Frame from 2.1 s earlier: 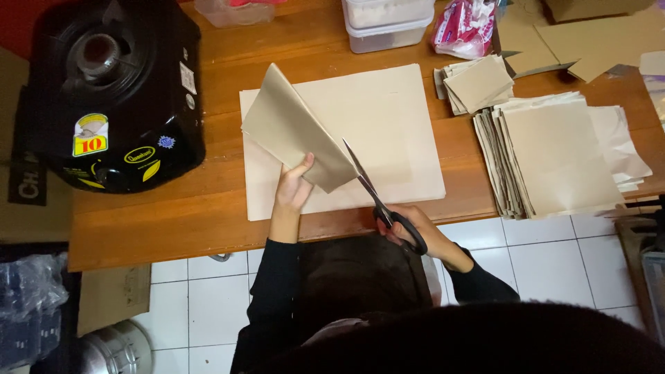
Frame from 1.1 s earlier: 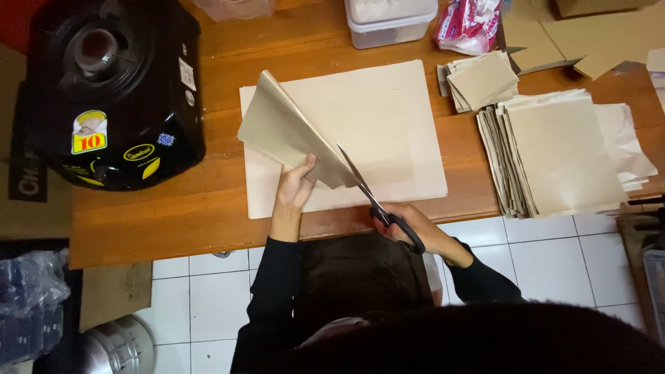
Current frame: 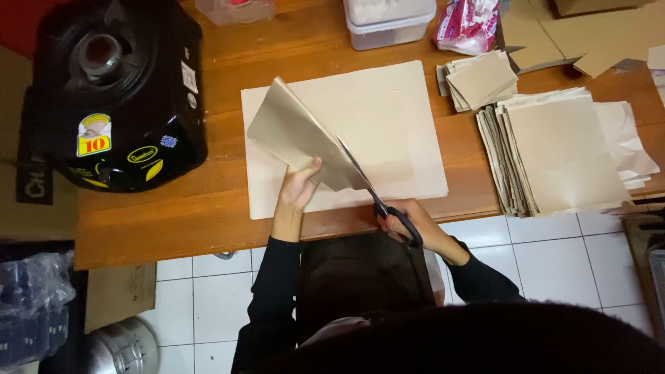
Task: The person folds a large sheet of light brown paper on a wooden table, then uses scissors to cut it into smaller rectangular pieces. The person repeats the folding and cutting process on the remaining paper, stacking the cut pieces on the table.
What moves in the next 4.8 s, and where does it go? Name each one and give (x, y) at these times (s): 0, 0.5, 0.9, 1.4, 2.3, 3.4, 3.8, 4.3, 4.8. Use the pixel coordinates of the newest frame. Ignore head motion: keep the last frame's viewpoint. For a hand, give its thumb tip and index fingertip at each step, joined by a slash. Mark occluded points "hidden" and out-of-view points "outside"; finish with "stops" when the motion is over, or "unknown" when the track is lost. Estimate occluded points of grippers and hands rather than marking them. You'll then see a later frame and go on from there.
black-handled scissors: (378, 202) (377, 199) (375, 198) (379, 197) (392, 216) (384, 218) (381, 220) (371, 218) (367, 208)
bundle of light brown paper sheets: (301, 137) (301, 140) (306, 144) (314, 146) (323, 195) (334, 210) (334, 208) (336, 208) (331, 203)
left hand: (320, 162)/(312, 145) (321, 161)/(311, 142) (324, 164)/(314, 143) (326, 165)/(312, 142) (297, 174)/(293, 172) (312, 187)/(308, 185) (312, 188)/(308, 187) (317, 186)/(312, 185) (316, 182)/(309, 182)
right hand: (378, 219)/(386, 231) (376, 223)/(393, 227) (371, 218)/(388, 223) (375, 220)/(394, 223) (394, 240)/(418, 235) (386, 242)/(406, 234) (379, 249)/(402, 236) (370, 240)/(370, 230) (368, 231)/(393, 226)

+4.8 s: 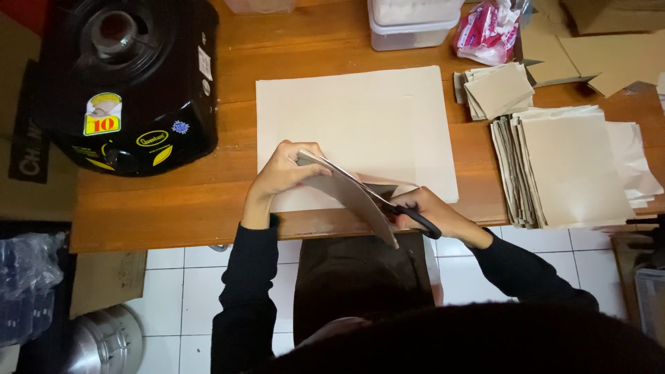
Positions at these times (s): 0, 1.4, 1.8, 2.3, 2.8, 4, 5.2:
black-handled scissors: (386, 203) (384, 206) (380, 203) (388, 187) (434, 153) (442, 150) (442, 150)
bundle of light brown paper sheets: (350, 195) (363, 209) (364, 214) (369, 217) (345, 145) (355, 107) (367, 116)
left hand: (336, 173)/(329, 173) (357, 186)/(353, 184) (361, 190)/(355, 188) (364, 187)/(361, 183) (313, 123)/(305, 125) (320, 91)/(314, 98) (333, 110)/(332, 108)
right hand: (388, 225)/(410, 223) (380, 225)/(405, 230) (376, 221)/(402, 228) (390, 212)/(398, 216) (448, 175)/(460, 144) (392, 120)/(405, 105) (393, 122)/(407, 108)

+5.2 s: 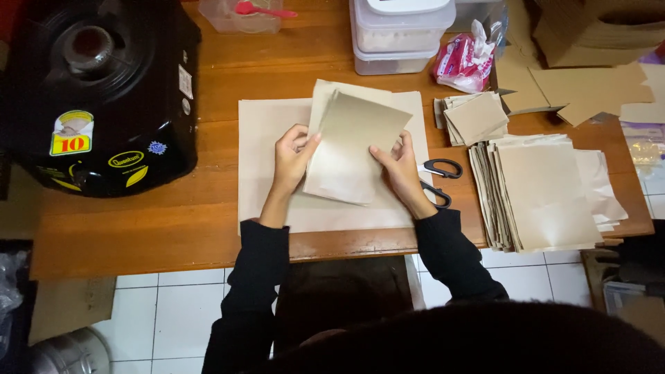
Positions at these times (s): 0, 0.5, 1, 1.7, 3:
bundle of light brown paper sheets: (351, 142) (352, 142) (355, 142) (352, 142) (314, 138)
left hand: (318, 136)/(316, 134) (316, 139)/(315, 135) (311, 139)/(309, 135) (317, 134)/(306, 124) (281, 127)/(269, 120)
right hand: (376, 148)/(391, 134) (377, 146)/(393, 125) (382, 144)/(403, 124) (383, 140)/(396, 129) (338, 126)/(354, 108)

